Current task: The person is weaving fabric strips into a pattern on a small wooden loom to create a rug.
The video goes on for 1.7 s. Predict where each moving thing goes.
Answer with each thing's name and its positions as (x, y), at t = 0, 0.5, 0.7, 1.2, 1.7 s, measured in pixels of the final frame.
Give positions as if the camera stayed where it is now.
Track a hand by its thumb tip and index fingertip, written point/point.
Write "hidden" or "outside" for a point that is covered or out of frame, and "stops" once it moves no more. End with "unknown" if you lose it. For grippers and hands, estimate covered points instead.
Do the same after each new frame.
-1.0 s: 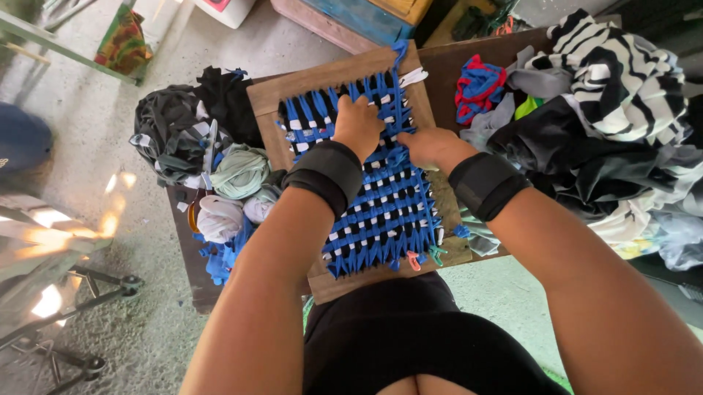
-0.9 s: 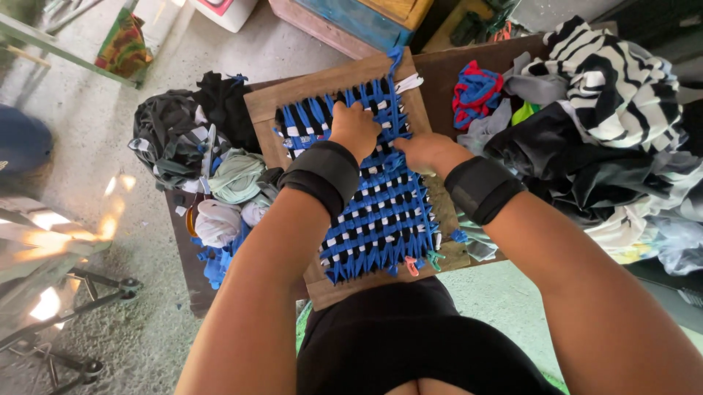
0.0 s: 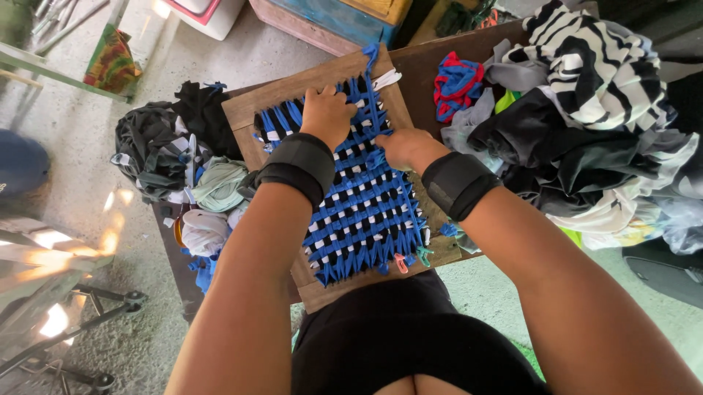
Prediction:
left hand: (340, 116)/(350, 113) (349, 125)/(360, 121) (351, 125)/(357, 124) (334, 136)/(350, 133) (322, 142)/(321, 143)

